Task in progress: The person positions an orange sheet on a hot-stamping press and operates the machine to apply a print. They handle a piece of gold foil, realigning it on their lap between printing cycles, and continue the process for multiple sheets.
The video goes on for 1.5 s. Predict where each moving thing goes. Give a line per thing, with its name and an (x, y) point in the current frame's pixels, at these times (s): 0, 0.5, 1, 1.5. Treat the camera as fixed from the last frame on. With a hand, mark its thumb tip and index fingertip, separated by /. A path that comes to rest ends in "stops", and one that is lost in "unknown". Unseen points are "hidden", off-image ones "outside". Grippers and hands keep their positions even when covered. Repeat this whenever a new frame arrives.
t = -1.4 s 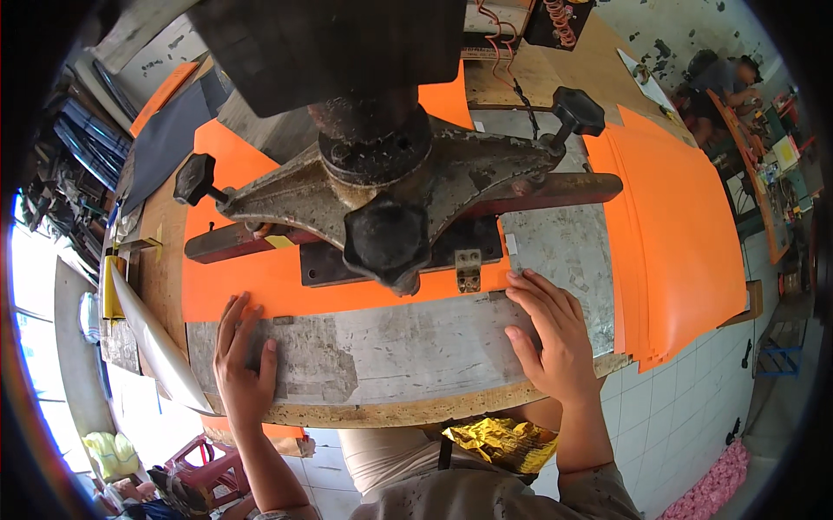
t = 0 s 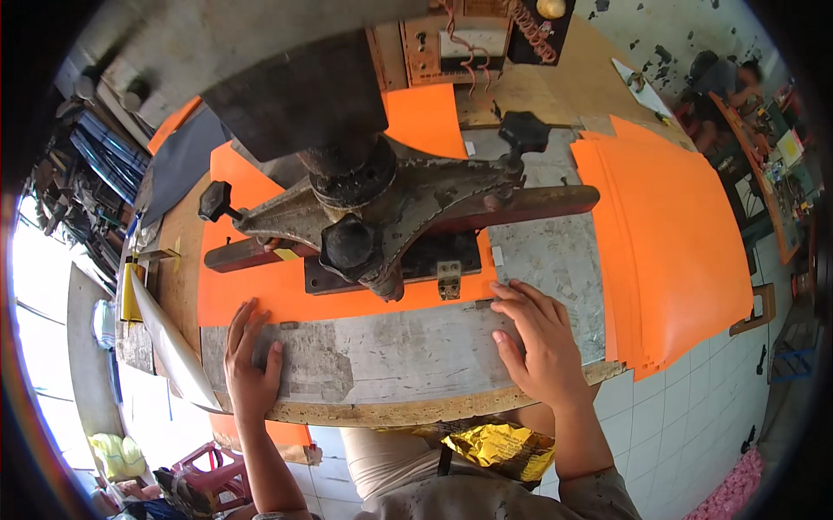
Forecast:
left hand: (274, 345)/(264, 318) (196, 255)/(191, 236) (213, 180)/(204, 169) (209, 174)/(213, 171)
right hand: (502, 335)/(502, 310) (602, 191)/(602, 184) (467, 106)/(464, 108) (457, 106)/(467, 105)

